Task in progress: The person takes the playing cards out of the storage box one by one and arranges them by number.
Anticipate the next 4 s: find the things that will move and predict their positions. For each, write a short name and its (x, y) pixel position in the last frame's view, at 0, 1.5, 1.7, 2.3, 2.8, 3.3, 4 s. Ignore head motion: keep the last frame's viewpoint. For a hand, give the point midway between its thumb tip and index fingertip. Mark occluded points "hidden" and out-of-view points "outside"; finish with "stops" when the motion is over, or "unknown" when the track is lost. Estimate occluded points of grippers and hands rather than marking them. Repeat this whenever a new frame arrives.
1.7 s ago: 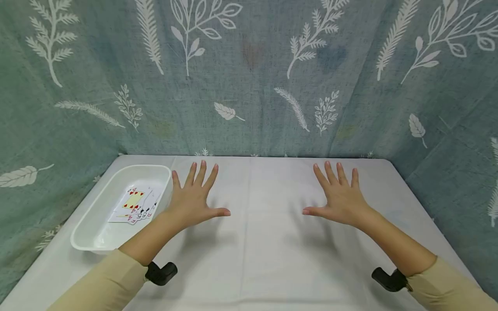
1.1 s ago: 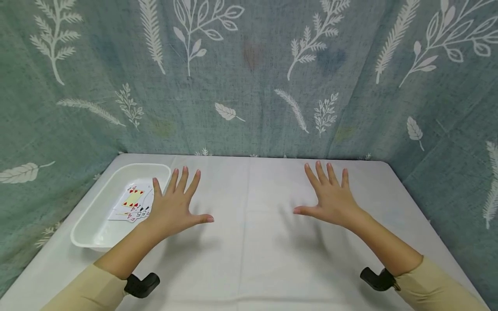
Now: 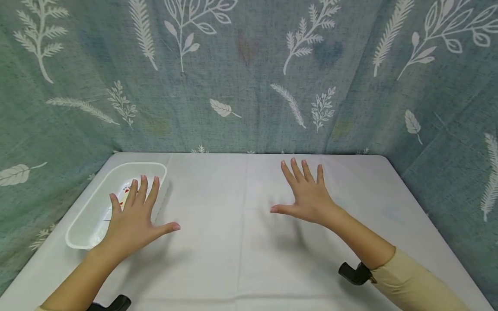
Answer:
left hand: (160, 201) (122, 215) (115, 216) (87, 222) (76, 220) stops

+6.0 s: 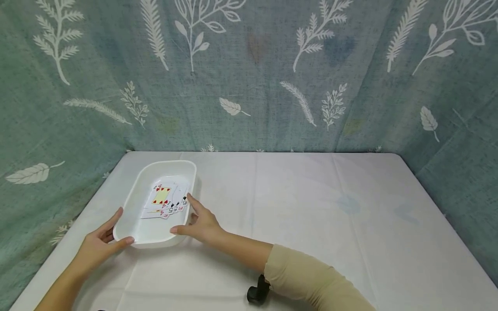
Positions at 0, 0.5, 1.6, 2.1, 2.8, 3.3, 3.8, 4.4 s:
white plastic storage box: (157, 203) (166, 204) (190, 206) (203, 206) (224, 206) (241, 206) (258, 207) (275, 207)
four of hearts card: (161, 195) (169, 196) (190, 198) (201, 198) (220, 198) (235, 198) (249, 199) (262, 198)
left hand: (120, 221) (131, 221) (156, 224) (169, 224) (190, 224) (210, 224) (226, 226) (241, 226)
right hand: (171, 210) (182, 211) (207, 214) (220, 215) (240, 217) (258, 219) (275, 221) (292, 221)

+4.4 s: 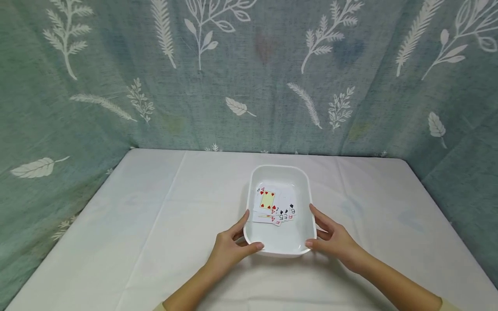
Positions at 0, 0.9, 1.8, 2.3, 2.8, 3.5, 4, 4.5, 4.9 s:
four of hearts card: (267, 200) (272, 200) (272, 200) (272, 200) (272, 200) (272, 200) (272, 197) (289, 182) (308, 174)
right hand: (297, 223) (304, 223) (305, 179) (278, 186) (267, 194) (268, 195) (269, 185) (287, 170) (306, 163)

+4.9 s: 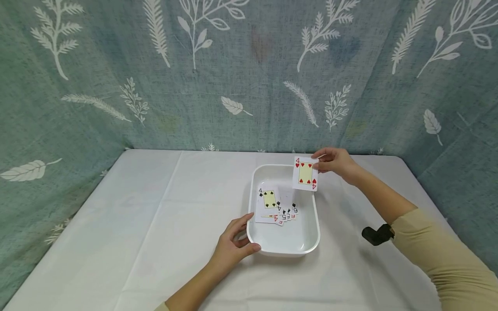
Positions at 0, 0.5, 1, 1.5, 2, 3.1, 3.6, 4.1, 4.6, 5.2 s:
four of hearts card: (305, 174) (326, 167) (324, 177) (321, 183) stops
right hand: (303, 162) (324, 156) (319, 165) (316, 172) (314, 175) (299, 163) (284, 168) (267, 183) (261, 198) (263, 190)

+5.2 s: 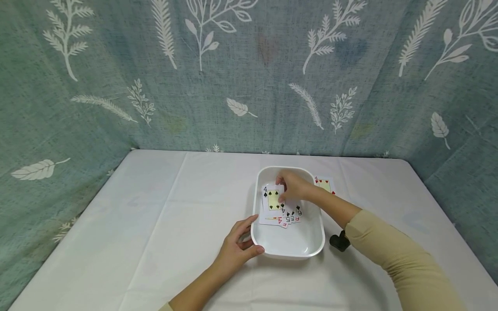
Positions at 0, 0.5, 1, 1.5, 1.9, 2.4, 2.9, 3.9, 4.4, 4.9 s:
four of spades card: (273, 200) (274, 194) (280, 186) (293, 179) (305, 175) (321, 176) (339, 178) (351, 187) stops
right hand: (268, 192) (270, 182) (276, 174) (290, 167) (302, 163) (317, 163) (335, 166) (347, 175) (343, 177) (341, 179)

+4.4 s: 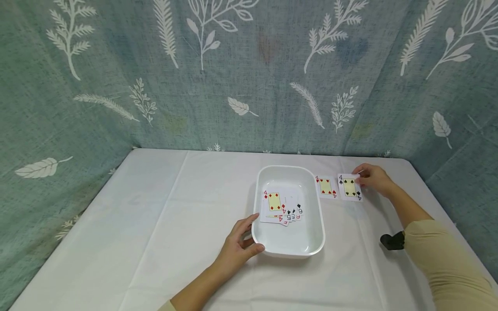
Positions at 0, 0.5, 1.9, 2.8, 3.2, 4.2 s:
right hand: (344, 176) (342, 178) (318, 177) (282, 181) (269, 191) (267, 198)

